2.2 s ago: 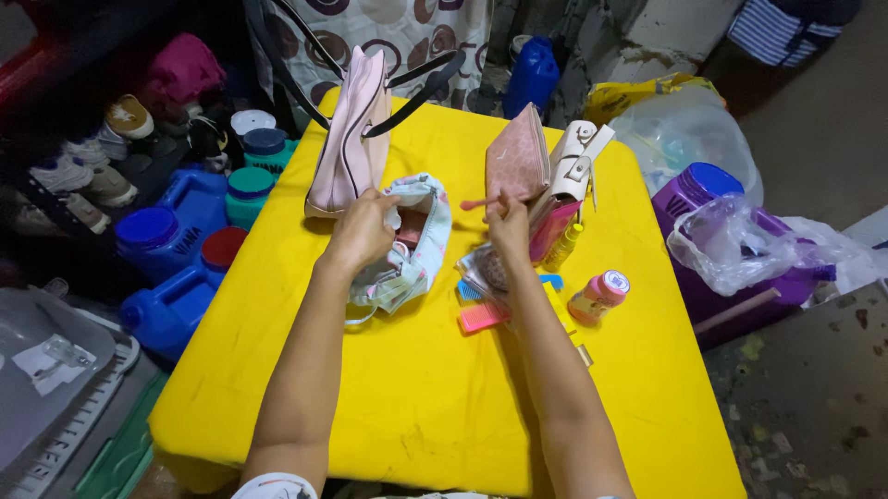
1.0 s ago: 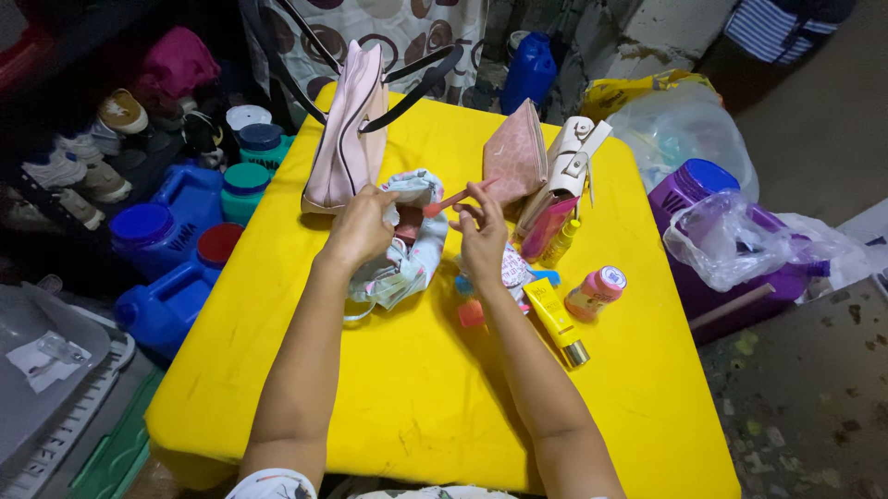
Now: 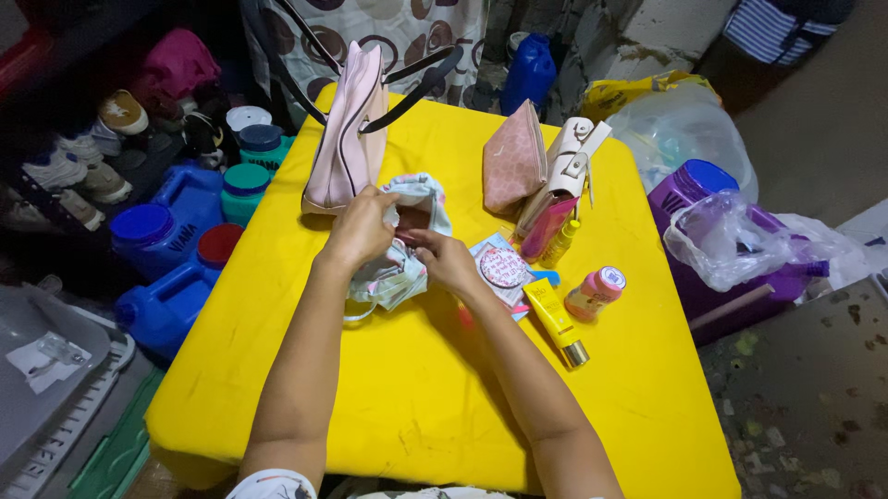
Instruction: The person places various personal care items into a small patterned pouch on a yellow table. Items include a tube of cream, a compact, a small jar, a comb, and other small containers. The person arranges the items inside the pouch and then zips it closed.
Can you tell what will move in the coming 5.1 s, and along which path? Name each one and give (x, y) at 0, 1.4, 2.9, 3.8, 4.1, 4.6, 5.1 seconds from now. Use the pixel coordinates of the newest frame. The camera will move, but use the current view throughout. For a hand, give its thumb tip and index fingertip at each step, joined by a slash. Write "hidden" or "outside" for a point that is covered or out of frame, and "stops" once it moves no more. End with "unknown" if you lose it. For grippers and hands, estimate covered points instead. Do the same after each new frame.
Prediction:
round patterned compact: (504, 268) (498, 263) (465, 227) (461, 215) (457, 218) (449, 231) (413, 230)
right hand: (419, 253)/(413, 232) (506, 267)/(494, 244) (474, 226)/(474, 214) (482, 224)/(476, 209) (478, 222)/(475, 210) (468, 222)/(463, 212) (425, 245)/(427, 215)

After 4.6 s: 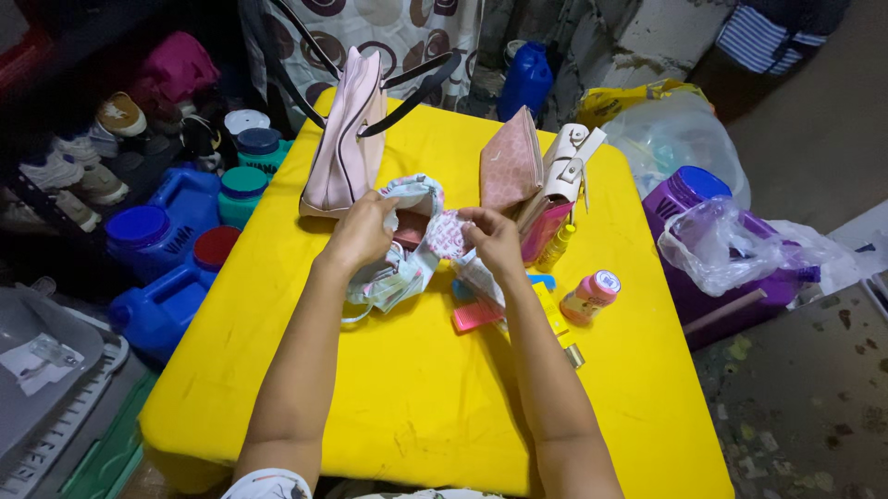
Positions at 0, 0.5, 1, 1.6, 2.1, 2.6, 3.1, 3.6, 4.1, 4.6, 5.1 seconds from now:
round patterned compact: (448, 234) (412, 234) (408, 239) (408, 242) (408, 242) (408, 242) (408, 242) (408, 242) hidden hidden hidden
clear square case with pink contents: (480, 276) (480, 276) (480, 276) (480, 267) (472, 262) (481, 252) (451, 244) (446, 237) (432, 244) (413, 242) (415, 241)
right hand: (466, 226)/(462, 216) (424, 249)/(425, 218) (433, 257)/(417, 230) (484, 286)/(489, 251) (478, 292)/(487, 232) (482, 238)/(491, 224) (477, 223)/(479, 209) (477, 221)/(476, 209) (458, 234)/(453, 220) (430, 249)/(435, 215) (441, 249)/(433, 222)

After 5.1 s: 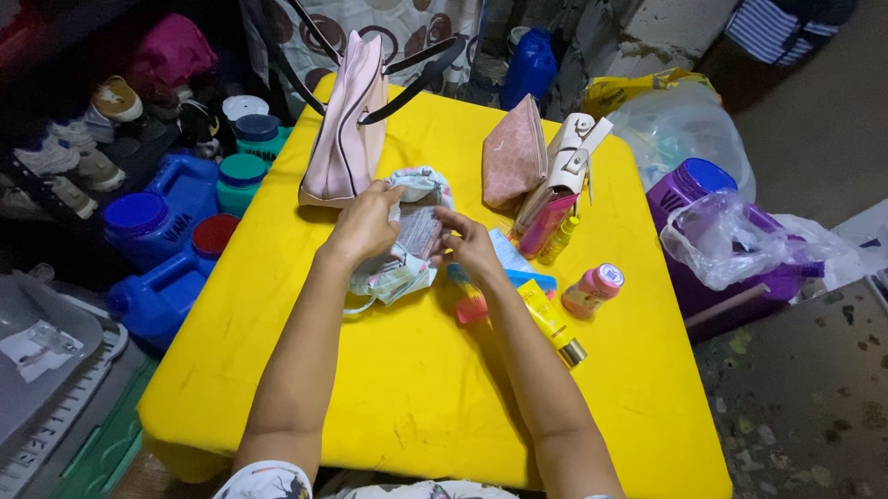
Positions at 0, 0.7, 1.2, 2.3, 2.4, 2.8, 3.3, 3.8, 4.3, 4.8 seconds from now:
clear square case with pink contents: (419, 231) (428, 233) (434, 215) (433, 228) (432, 228) (429, 228) (435, 226) (439, 224) (428, 221) (426, 222)
right hand: (444, 240)/(436, 213) (449, 230)/(449, 215) (464, 221)/(470, 215) (465, 223)/(466, 213) (461, 224)/(461, 215) (459, 227)/(459, 216) (464, 225)/(465, 212) (465, 225)/(465, 212) (450, 229)/(451, 215) (447, 231)/(448, 218)

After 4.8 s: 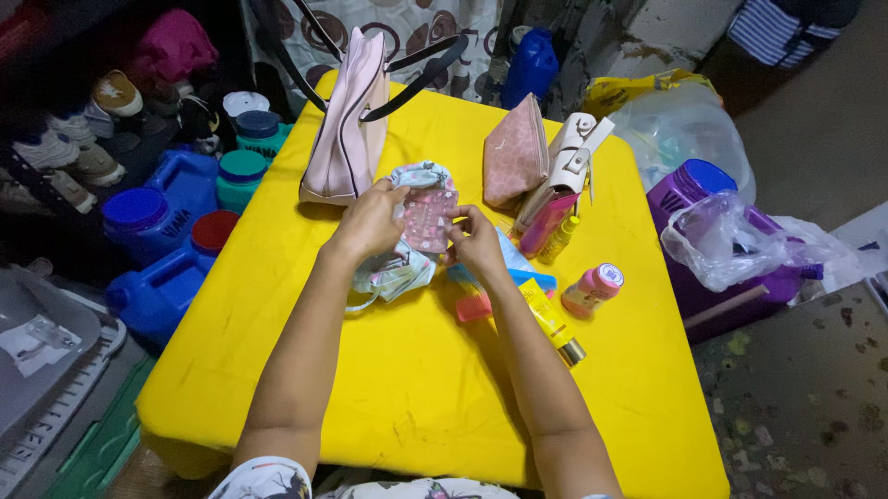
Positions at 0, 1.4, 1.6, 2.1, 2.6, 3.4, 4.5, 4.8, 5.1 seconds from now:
light blue flat case: (509, 254) (509, 254) (481, 252) (480, 255) (469, 268) (495, 225) (476, 234) (452, 238) (453, 231)
right hand: (448, 230)/(449, 216) (453, 238)/(454, 227) (483, 247)/(492, 234) (467, 279)/(497, 240) (459, 288)/(484, 239) (507, 213)/(518, 202) (502, 214)/(497, 203) (477, 222)/(472, 208) (481, 218)/(486, 197)

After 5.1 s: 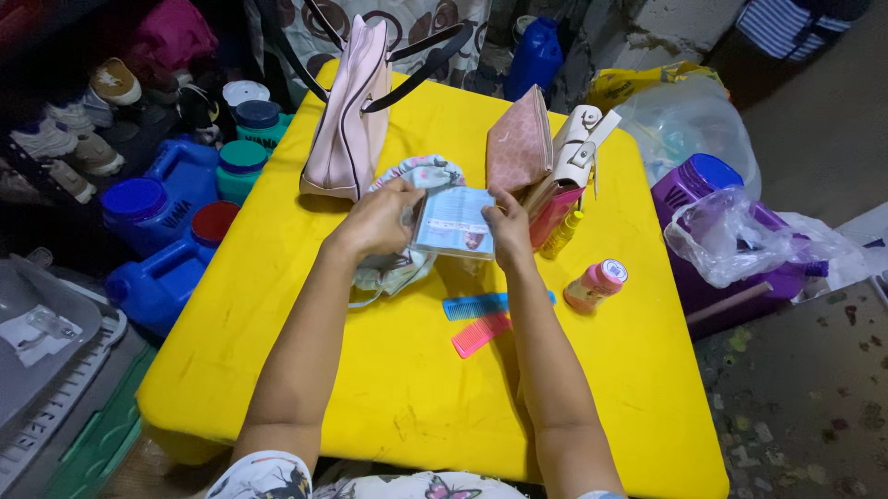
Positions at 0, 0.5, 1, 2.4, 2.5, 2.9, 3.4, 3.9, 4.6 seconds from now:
light blue flat case: (457, 222) (439, 219) (428, 216) stops
blue comb: (497, 304) (497, 304) (497, 304) (497, 304) (497, 304) (497, 304) (488, 295) (492, 291) (485, 270)
left hand: (410, 227)/(421, 191) (410, 235)/(429, 191) (415, 225)/(427, 182) (411, 211)/(418, 159) (410, 211)/(419, 159) (402, 207)/(411, 167) stops
right hand: (484, 209)/(490, 187) (457, 211)/(469, 187) (437, 221)/(437, 249) (444, 257)/(446, 245) (442, 258)/(442, 243) (489, 290)/(485, 268) (488, 301)/(480, 281) (500, 300)/(491, 283) (527, 328)/(538, 297)

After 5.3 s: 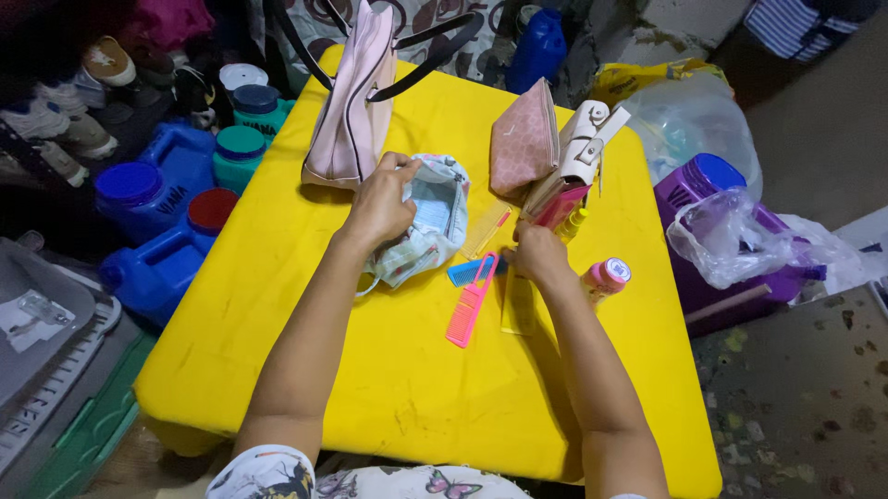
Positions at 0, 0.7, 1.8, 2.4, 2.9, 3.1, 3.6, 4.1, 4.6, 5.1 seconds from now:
pink comb: (472, 299) (480, 307) (446, 215) (422, 198) stops
blue comb: (487, 266) (487, 266) (487, 266) (487, 266) (487, 266) (487, 266) (489, 272) (487, 265) (527, 196) (457, 214)
yellow cream tube with metallic cap: (519, 295) (538, 300) stops
right hand: (507, 254)/(519, 238) (500, 277)/(491, 270) (457, 225)/(455, 222) (427, 236)/(424, 226) (475, 266)/(475, 248) (486, 279)/(473, 255) (484, 280)/(467, 264) (484, 268)/(479, 254) (535, 198)/(547, 186) (462, 230)/(453, 218)

